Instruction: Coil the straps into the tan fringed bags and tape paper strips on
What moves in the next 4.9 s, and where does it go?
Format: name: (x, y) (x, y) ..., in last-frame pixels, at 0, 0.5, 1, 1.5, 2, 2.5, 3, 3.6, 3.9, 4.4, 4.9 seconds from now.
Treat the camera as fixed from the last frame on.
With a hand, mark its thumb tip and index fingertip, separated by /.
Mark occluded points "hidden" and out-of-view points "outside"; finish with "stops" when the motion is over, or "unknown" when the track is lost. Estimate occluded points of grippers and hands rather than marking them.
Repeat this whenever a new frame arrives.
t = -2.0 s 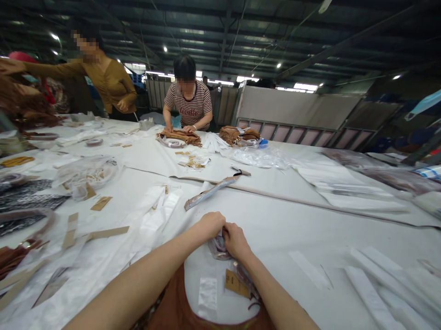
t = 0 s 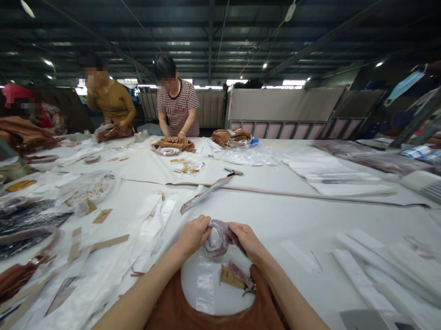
coiled plastic-wrapped strap: (217, 238) (222, 242) (219, 238) (222, 242) (223, 243) (212, 247) (211, 251) (208, 250) (207, 249) (214, 248) (218, 247)
left hand: (209, 227)/(211, 224) (212, 230)/(215, 228) (210, 226)/(212, 227) (214, 230)/(215, 235) (214, 235)/(217, 236) (210, 240)/(210, 231) (206, 244)/(205, 233) (204, 244)/(203, 232) (203, 242)/(202, 232) (208, 242)/(208, 236) (209, 238)/(212, 236)
right hand: (231, 221)/(228, 235) (218, 238)/(219, 238) (219, 249)/(223, 250) (218, 232)/(217, 234) (219, 234)/(218, 238) (279, 245)/(276, 245) outside outside unknown

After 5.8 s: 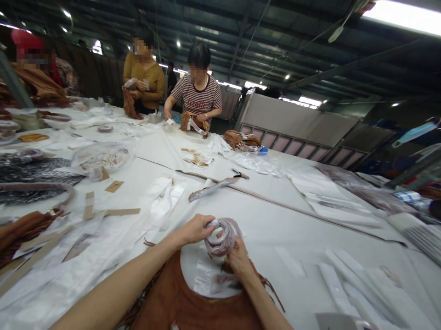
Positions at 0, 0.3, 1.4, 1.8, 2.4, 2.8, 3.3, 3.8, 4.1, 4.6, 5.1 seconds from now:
coiled plastic-wrapped strap: (220, 237) (223, 237) (222, 239) (221, 239) (221, 242) (221, 241) (220, 242) (224, 227) (222, 225) stops
left hand: (215, 227)/(214, 230) (217, 228)/(215, 230) (219, 227)/(220, 233) (218, 227)/(218, 232) (218, 229)/(219, 235) (217, 227)/(219, 219) (221, 230)/(221, 208) (225, 220)/(220, 220) (224, 217)/(221, 214) (215, 229)/(212, 224) (205, 227)/(207, 225)
right hand: (219, 236)/(216, 236) (218, 232)/(217, 234) (222, 231)/(223, 227) (223, 234)/(223, 228) (224, 232)/(224, 230) (224, 232)/(225, 225) (225, 228)/(218, 222) (231, 268)/(224, 258) (221, 276)/(220, 265) (221, 237)/(219, 233) (224, 235)/(220, 234)

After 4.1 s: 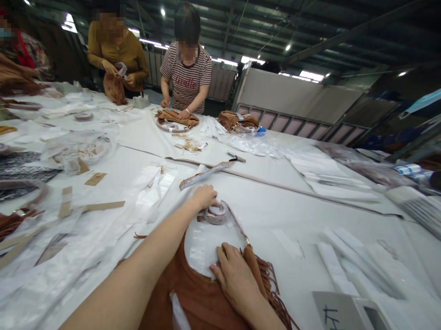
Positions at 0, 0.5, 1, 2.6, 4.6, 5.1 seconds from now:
tan fringed suede bag: (200, 301) (196, 297) (196, 297) (196, 297) outside outside
coiled plastic-wrapped strap: (216, 213) (214, 212) (213, 214) (208, 219) (210, 227) (210, 227)
left hand: (219, 204)/(216, 200) (209, 217)/(205, 212) (198, 215)/(201, 213) (204, 211)/(207, 215) unknown
right hand: (216, 265)/(215, 254) (215, 225)/(213, 221) (218, 223)/(214, 222) (213, 216)/(212, 217) unknown

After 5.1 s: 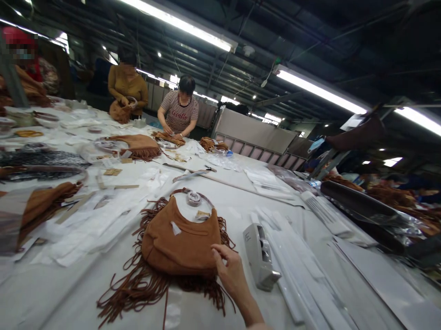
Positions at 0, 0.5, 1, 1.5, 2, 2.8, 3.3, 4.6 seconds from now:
tan fringed suede bag: (183, 240) (185, 237) (184, 237) (184, 238) (187, 238) (187, 243) (192, 240) (184, 237)
right hand: (216, 250)/(210, 248) (212, 258)/(214, 244) (201, 268)/(199, 251) (195, 281)/(208, 273) (213, 277)/(207, 276) (213, 273)/(223, 254) (223, 251)/(218, 253) (210, 237)/(208, 248)

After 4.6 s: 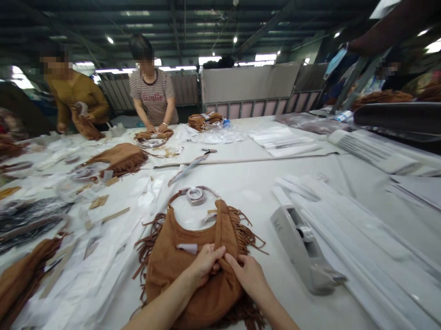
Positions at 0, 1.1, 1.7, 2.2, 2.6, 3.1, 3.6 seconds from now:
left hand: (229, 246)/(223, 256) (230, 275)/(236, 257) (242, 269)/(231, 275) (241, 263)/(233, 278) (235, 271)/(236, 272) (231, 271)/(229, 270) (220, 280)/(228, 264)
right hand: (229, 254)/(231, 266) (240, 252)/(248, 263) (251, 280)/(250, 297) (246, 263)/(244, 276) (244, 262)/(241, 270) (230, 249)/(232, 257) (241, 254)/(248, 266)

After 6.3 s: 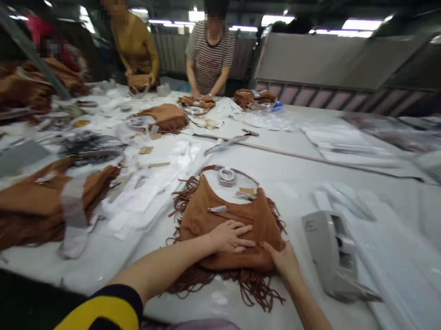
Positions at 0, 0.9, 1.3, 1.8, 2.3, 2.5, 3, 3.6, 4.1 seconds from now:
tan fringed suede bag: (231, 227) (225, 229) (224, 228) (223, 229) (220, 222) (218, 222) (220, 223) (219, 228) (219, 222)
left hand: (241, 247)/(249, 242) (185, 214)/(179, 216) (184, 215)/(177, 218) (189, 221)/(173, 208) (188, 215)/(179, 203) (187, 215)/(178, 204) (185, 217)/(177, 205) (200, 264)/(206, 235) (192, 241)/(189, 239)

